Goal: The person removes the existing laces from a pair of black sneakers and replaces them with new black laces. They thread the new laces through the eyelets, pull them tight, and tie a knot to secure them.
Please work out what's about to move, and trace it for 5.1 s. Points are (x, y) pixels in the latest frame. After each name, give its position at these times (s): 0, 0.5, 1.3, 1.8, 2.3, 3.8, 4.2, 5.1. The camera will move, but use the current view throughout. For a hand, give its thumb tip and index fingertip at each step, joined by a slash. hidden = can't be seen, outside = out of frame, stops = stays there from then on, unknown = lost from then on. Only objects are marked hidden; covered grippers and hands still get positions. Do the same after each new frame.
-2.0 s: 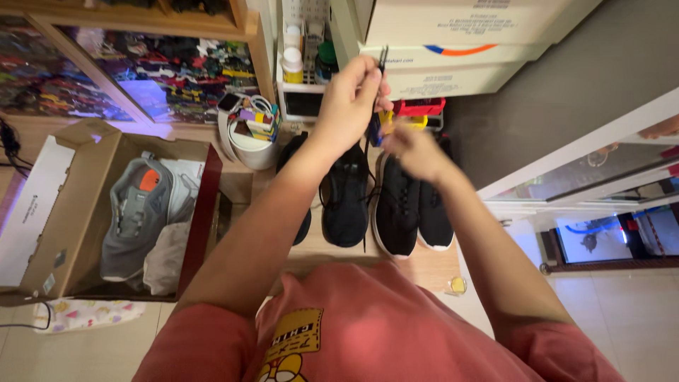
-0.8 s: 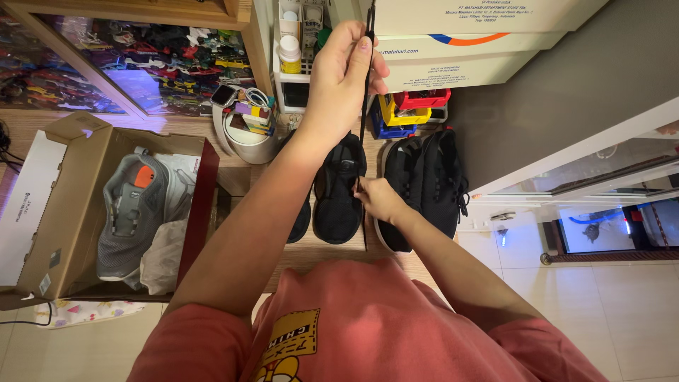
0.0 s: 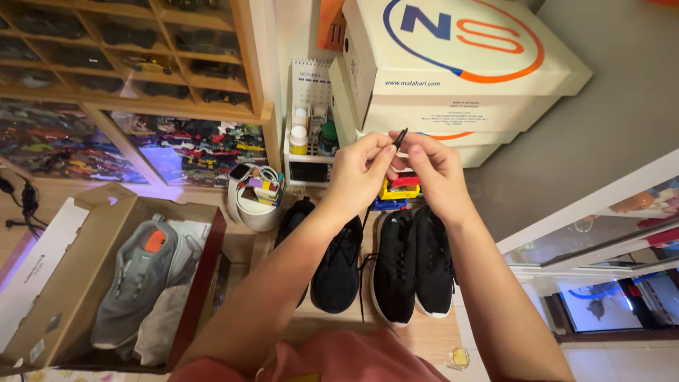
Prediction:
black shoelace: (377, 191) (370, 196) (374, 194) (343, 257) (342, 274) (329, 293) (328, 293) (334, 296)
left hand: (393, 149)/(398, 150) (385, 149)/(388, 152) (386, 168)/(386, 175) (295, 217)/(291, 209) (337, 277)/(323, 261) (354, 257)/(351, 248) (355, 255)/(351, 245) (340, 261)/(334, 259)
right hand: (411, 148)/(395, 137) (388, 145)/(378, 137) (391, 137)/(382, 140) (461, 164)/(449, 170) (353, 270)/(354, 269) (357, 283)/(360, 287) (355, 283)/(357, 286) (344, 279)/(349, 278)

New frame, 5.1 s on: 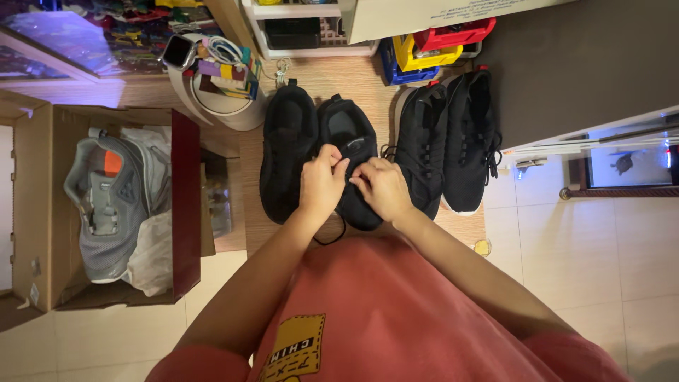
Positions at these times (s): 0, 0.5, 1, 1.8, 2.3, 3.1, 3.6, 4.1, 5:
black sneaker: (350, 162) (350, 164) (348, 165) (333, 171) (358, 168) (345, 164) stops
black shoelace: (342, 202) (339, 204) (316, 204) (313, 173) (325, 124) (323, 187) (308, 202) (337, 170) (383, 195)
left hand: (347, 159)/(338, 156) (344, 168)/(340, 166) (312, 137)/(309, 133) (313, 123)/(300, 105) (353, 171)/(344, 145) (322, 152)/(329, 163) (306, 146)/(308, 158) (309, 157)/(314, 155) (331, 191)/(352, 183)
right hand: (352, 180)/(359, 178) (347, 179)/(354, 174) (353, 173)/(349, 165) (322, 135)/(325, 134) (285, 84)/(281, 86) (354, 163)/(347, 160) (336, 201)/(332, 195) (361, 169)/(362, 177) (408, 165)/(394, 174)

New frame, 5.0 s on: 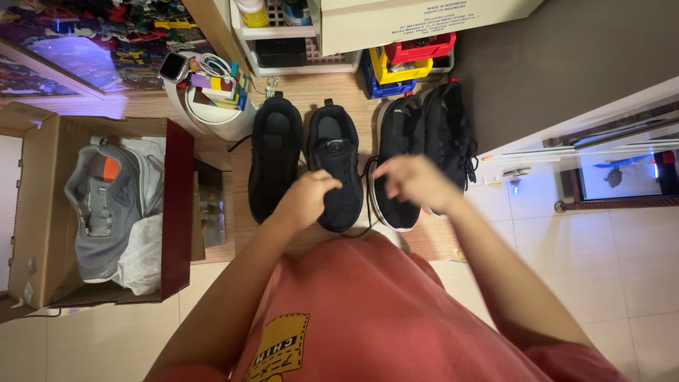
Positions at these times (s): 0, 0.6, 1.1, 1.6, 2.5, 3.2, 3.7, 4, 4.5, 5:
black shoelace: (368, 196) (366, 218) (368, 218) (371, 216) (370, 218) (370, 219) (370, 218) (371, 217) (366, 206) (378, 144)
left hand: (319, 194)/(339, 186) (344, 174)/(346, 171) (344, 171)/(349, 170) (343, 170)/(349, 167) (346, 174)/(347, 168) (349, 174)/(345, 171) (350, 173)/(346, 172) (350, 173)/(347, 172) (345, 175)/(346, 171) (341, 173)/(342, 171)
right hand: (390, 167)/(379, 177) (355, 188)/(357, 187) (359, 184)/(358, 179) (353, 184)/(356, 186) (351, 181)/(354, 182) (350, 180)/(354, 183) (349, 179)/(354, 180) (353, 178)/(355, 177) (355, 159)/(357, 160) (494, 40)/(487, 48)

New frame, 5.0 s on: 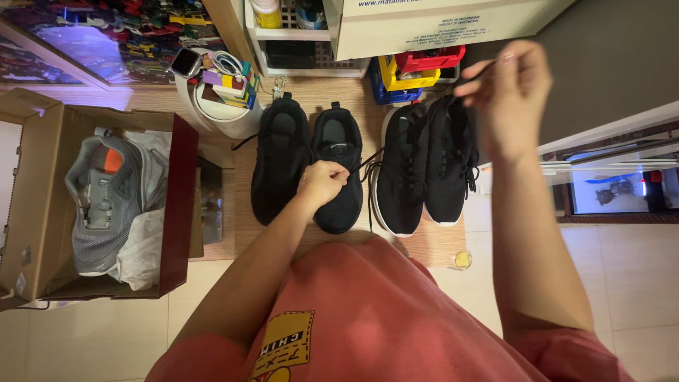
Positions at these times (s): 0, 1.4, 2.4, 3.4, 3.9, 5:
black shoelace: (387, 146) (452, 122) (379, 148) (373, 162) (365, 161) (341, 170)
left hand: (346, 173)/(347, 172) (338, 192)/(336, 179) (322, 153)/(321, 125) (355, 149)/(349, 148) (352, 149)/(347, 146) (326, 167)/(329, 163)
right hand: (508, 52)/(500, 58) (580, 61)/(572, 65) (446, 93)/(445, 88) (358, 175)/(362, 177) (353, 171)/(357, 174) (342, 170)/(345, 171)

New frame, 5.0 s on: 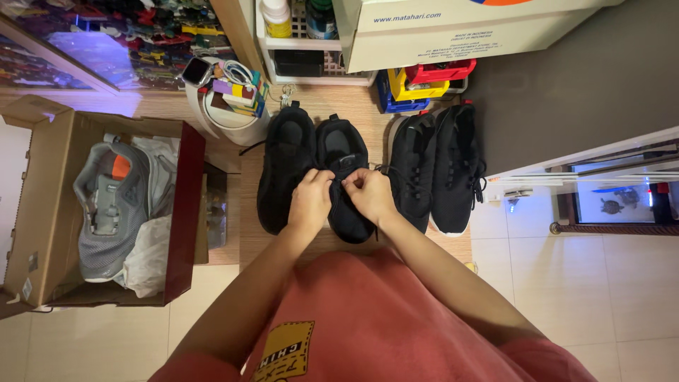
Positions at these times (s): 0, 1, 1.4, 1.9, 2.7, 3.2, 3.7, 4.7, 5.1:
black shoelace: (345, 183) (339, 187) (337, 188) (338, 187) (322, 168) (339, 115) (316, 165) (385, 191) (373, 181)
left hand: (330, 179)/(333, 175) (331, 183)/(332, 181) (328, 183)/(329, 180) (332, 181)/(332, 178) (298, 114)/(300, 115) (337, 162)/(334, 152) (311, 175)/(304, 166) (373, 214)/(377, 217) (358, 197)/(360, 199)
right hand: (345, 182)/(348, 183) (343, 188)/(344, 188) (338, 187)/(341, 186) (339, 183)/(341, 183) (348, 172)/(348, 164) (331, 123)/(330, 130) (372, 133)/(374, 109) (425, 140)/(410, 148) (400, 155)/(385, 160)

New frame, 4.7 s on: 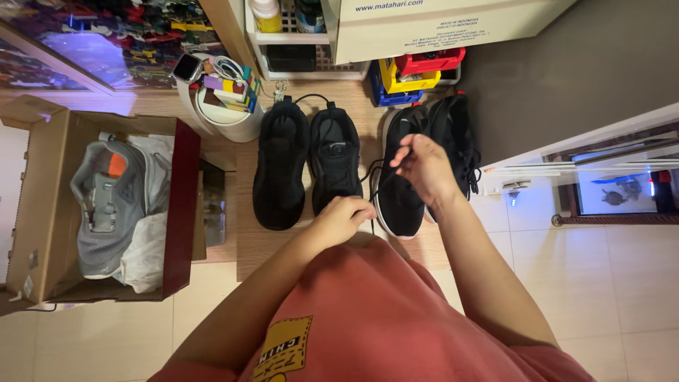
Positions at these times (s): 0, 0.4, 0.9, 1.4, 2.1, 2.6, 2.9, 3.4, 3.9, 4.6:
black sneaker: (335, 166) (335, 166) (341, 176) (346, 176) (345, 175) (346, 180) (344, 183) (344, 183) stops
black shoelace: (380, 188) (368, 178) (372, 207) (369, 199) (369, 193) (363, 184) (371, 166) (403, 144) (373, 146) (365, 161)
left hand: (369, 211)/(373, 214) (352, 194)/(355, 196) (352, 169)/(345, 148) (355, 165)/(350, 150) (355, 166)/(351, 153) (355, 165)/(352, 154) (353, 152)/(350, 153) (353, 152)/(349, 156) (319, 153)/(322, 148) (331, 156)/(322, 164)
right hand: (418, 137)/(404, 145) (395, 152)/(380, 158) (363, 181)/(362, 180) (359, 183)/(360, 185) (358, 177)/(361, 177) (357, 170)/(359, 169) (381, 141)/(381, 143) (515, 64)/(514, 66) (399, 88)/(403, 81) (401, 136)/(399, 124)

